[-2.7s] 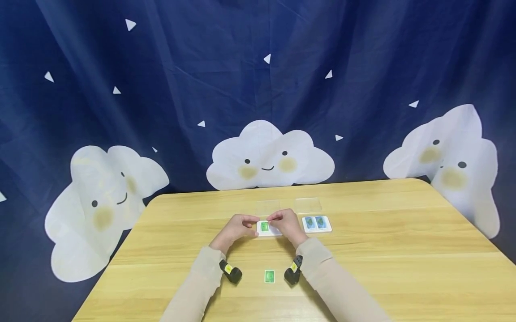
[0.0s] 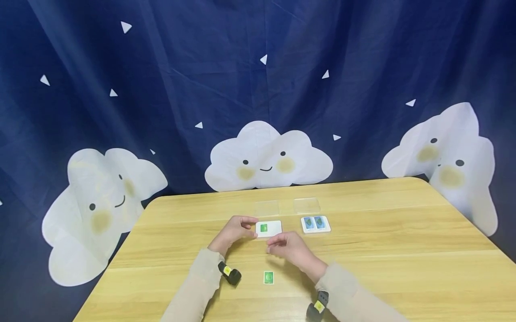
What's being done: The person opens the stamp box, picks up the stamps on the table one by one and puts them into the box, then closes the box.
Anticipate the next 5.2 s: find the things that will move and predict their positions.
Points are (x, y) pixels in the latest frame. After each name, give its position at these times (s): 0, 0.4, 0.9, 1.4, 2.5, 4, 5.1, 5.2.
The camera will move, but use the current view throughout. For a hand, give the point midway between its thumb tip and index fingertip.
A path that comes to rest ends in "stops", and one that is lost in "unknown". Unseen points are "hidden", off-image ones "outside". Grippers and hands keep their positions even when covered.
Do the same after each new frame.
green stamp: (268, 278) (268, 278) (268, 278) (269, 277) (268, 277) (270, 275) (276, 251) (277, 248)
right hand: (266, 249) (264, 260) (264, 271) (265, 276) (268, 280) (271, 274) (276, 248) (278, 245)

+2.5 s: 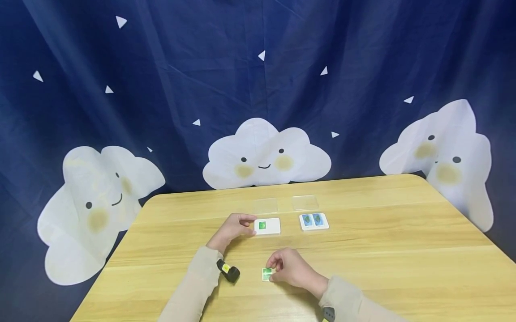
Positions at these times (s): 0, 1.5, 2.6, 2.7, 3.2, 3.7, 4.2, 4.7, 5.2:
green stamp: (267, 275) (269, 273) (275, 248) (276, 246) (278, 234) (276, 229) (276, 227) stops
right hand: (267, 278) (269, 271) (275, 245) (276, 242) (280, 231) (278, 225) (277, 223) stops

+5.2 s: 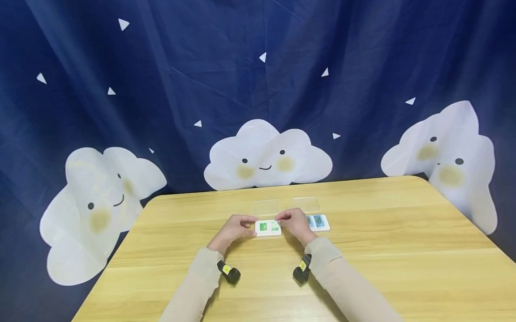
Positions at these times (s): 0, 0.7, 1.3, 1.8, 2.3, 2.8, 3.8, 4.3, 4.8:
right hand: (276, 222) (274, 219) (272, 210) (271, 207) (268, 205) (268, 204) (270, 208) stops

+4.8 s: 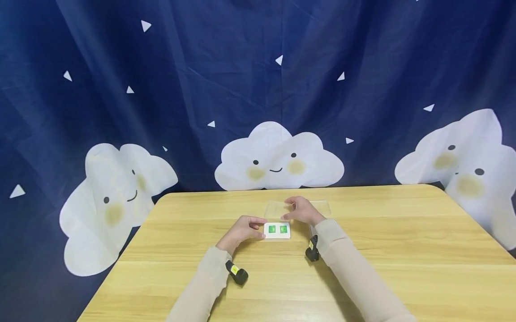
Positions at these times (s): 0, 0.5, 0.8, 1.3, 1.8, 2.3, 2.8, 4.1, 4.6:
clear plastic lid: (279, 210) (280, 214) (281, 218) (279, 227) stops
right hand: (282, 211) (285, 215) (285, 219) (284, 227) stops

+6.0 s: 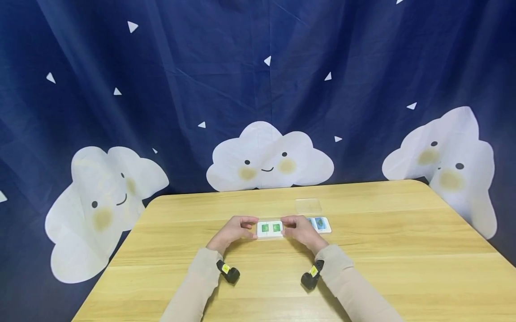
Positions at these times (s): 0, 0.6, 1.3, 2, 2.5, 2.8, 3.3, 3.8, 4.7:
left hand: (256, 230) (256, 231) (256, 231) (255, 228) (255, 225) (257, 222) (274, 220) (292, 223) (304, 228)
right hand: (280, 227) (279, 229) (278, 229) (281, 223) (295, 210) (307, 206) (319, 203) stops

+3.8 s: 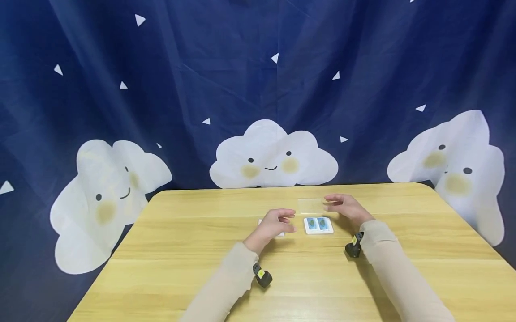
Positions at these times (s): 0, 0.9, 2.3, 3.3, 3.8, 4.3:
clear plastic lid: (311, 205) (311, 205) (312, 206) (316, 207) (321, 209) (322, 218)
left hand: (294, 223) (307, 228) stops
right hand: (324, 204) (321, 204) (317, 208) (323, 208) (330, 211) (332, 218)

